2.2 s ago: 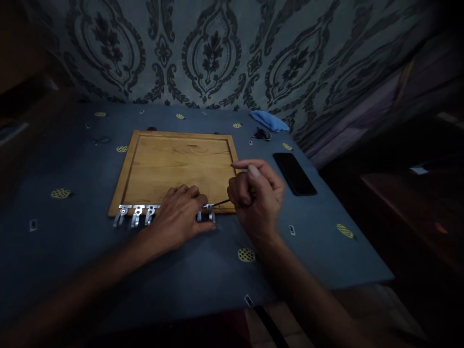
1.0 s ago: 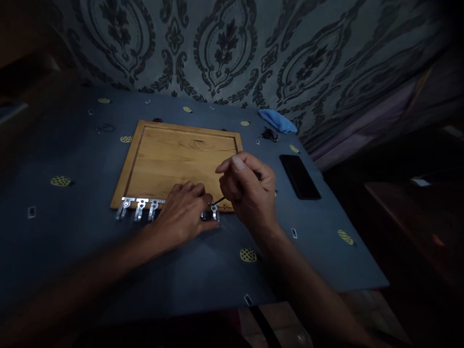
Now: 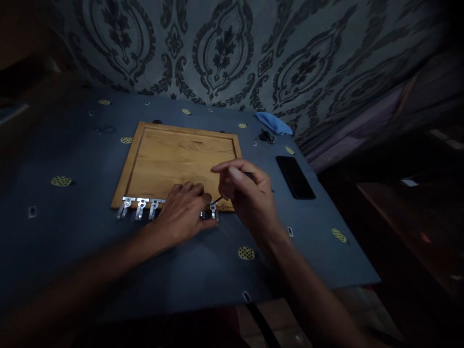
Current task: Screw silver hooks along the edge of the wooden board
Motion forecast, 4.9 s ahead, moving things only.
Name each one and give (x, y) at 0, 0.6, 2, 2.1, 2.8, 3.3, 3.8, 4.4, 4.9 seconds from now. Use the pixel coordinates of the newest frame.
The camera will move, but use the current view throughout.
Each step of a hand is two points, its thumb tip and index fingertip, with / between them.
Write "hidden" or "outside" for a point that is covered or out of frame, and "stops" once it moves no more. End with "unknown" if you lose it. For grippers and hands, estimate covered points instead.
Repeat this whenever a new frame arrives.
yellow and black screwdriver: (232, 189) (235, 188) (234, 191) (233, 189) (255, 193) (242, 196) (237, 192) (231, 192) (232, 193)
right hand: (227, 164)/(213, 170) (236, 154)/(244, 189) (232, 165)/(243, 198) (229, 164)/(240, 195) (277, 150)/(269, 197) (252, 162)/(256, 200) (237, 166)/(244, 198) (212, 176)/(215, 195) (225, 160)/(221, 171)

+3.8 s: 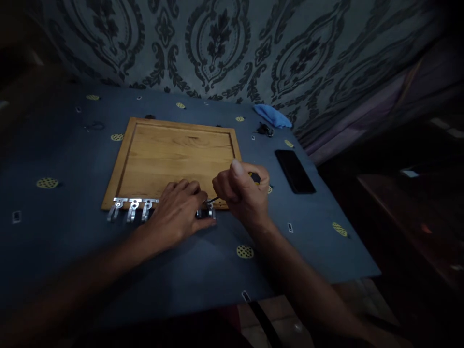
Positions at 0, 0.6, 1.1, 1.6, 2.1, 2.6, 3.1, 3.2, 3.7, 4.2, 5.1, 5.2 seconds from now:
yellow and black screwdriver: (232, 190) (226, 190) (227, 191) (227, 192) (231, 190) (231, 193) (232, 193) (232, 193) (247, 195) (239, 196) (234, 192) (232, 192)
right hand: (231, 162)/(240, 196) (204, 174)/(209, 194) (218, 155)/(216, 168) (211, 161)/(203, 173) (231, 149)/(217, 158) (223, 170)/(212, 161) (235, 169)/(220, 179) (231, 172)/(216, 181) (273, 153)/(253, 186) (255, 162)/(240, 187) (245, 166)/(232, 184) (235, 170)/(225, 182)

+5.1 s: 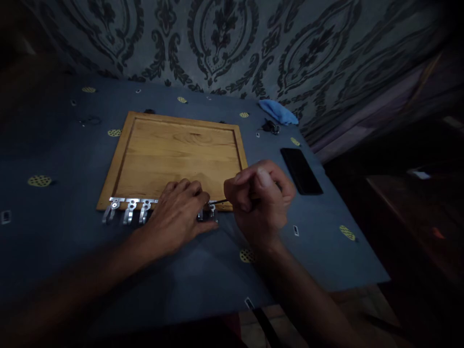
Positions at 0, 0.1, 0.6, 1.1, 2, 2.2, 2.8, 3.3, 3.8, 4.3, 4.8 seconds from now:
yellow and black screwdriver: (241, 196) (239, 195) (238, 197) (231, 192) (247, 196) (242, 197) (231, 197) (233, 191) (238, 196) (266, 196) (256, 198)
right hand: (254, 166)/(238, 186) (242, 171)/(230, 185) (238, 168)/(238, 150) (224, 155)/(214, 157) (257, 164)/(251, 168) (246, 168)/(237, 170) (215, 183)/(201, 195) (229, 154)/(226, 144) (245, 162)/(232, 163) (283, 158)/(278, 157) (271, 167)/(265, 166)

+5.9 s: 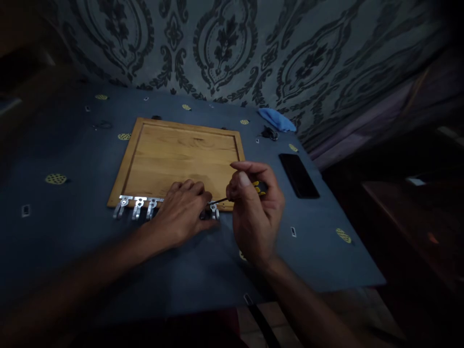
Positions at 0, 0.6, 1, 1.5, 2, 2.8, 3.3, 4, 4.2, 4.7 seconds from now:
yellow and black screwdriver: (239, 195) (258, 190) (254, 192) (247, 195) (241, 196) (238, 196) (260, 207) (253, 201) (251, 200) (246, 201)
right hand: (239, 173)/(232, 168) (273, 163)/(265, 162) (264, 168)/(259, 168) (255, 173)/(249, 171) (246, 175)/(236, 174) (248, 166)/(238, 168) (277, 177)/(270, 175) (267, 176)/(261, 175) (265, 177)/(258, 175) (251, 181)/(242, 179)

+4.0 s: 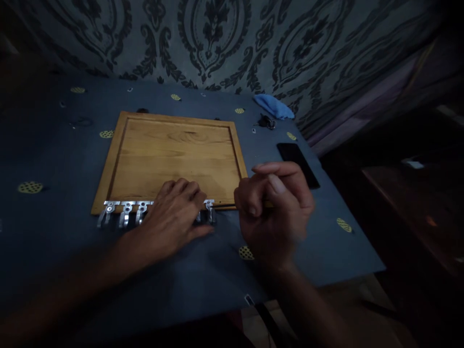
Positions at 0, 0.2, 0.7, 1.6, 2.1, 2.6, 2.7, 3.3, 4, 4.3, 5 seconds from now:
yellow and black screwdriver: (250, 205) (248, 203) (241, 205) (233, 198) (235, 202) (233, 200) (233, 201) (246, 193) (233, 193) stops
right hand: (265, 174)/(259, 174) (263, 175)/(254, 174) (246, 181)/(236, 179) (227, 187)/(214, 166) (239, 170)/(229, 169) (229, 176)/(222, 170) (229, 179)/(219, 176) (268, 168)/(255, 161) (251, 164)/(230, 164) (256, 166)/(233, 187) (250, 170)/(231, 187)

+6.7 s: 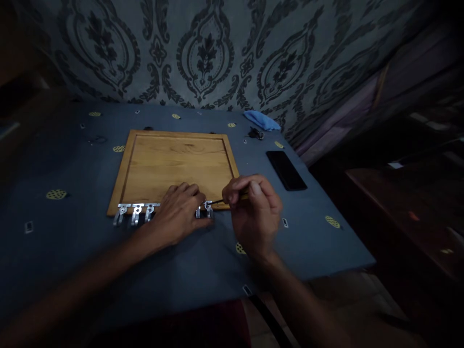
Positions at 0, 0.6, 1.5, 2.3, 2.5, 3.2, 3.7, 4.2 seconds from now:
yellow and black screwdriver: (236, 196) (230, 194) (225, 195) (241, 195) (235, 194) (232, 195) (230, 195) (228, 190)
right hand: (248, 180)/(235, 191) (240, 171)/(229, 187) (223, 170)/(213, 198) (260, 164)/(245, 186) (252, 163)/(236, 185) (248, 165)/(233, 187) (244, 166)/(231, 189) (238, 168)/(225, 177)

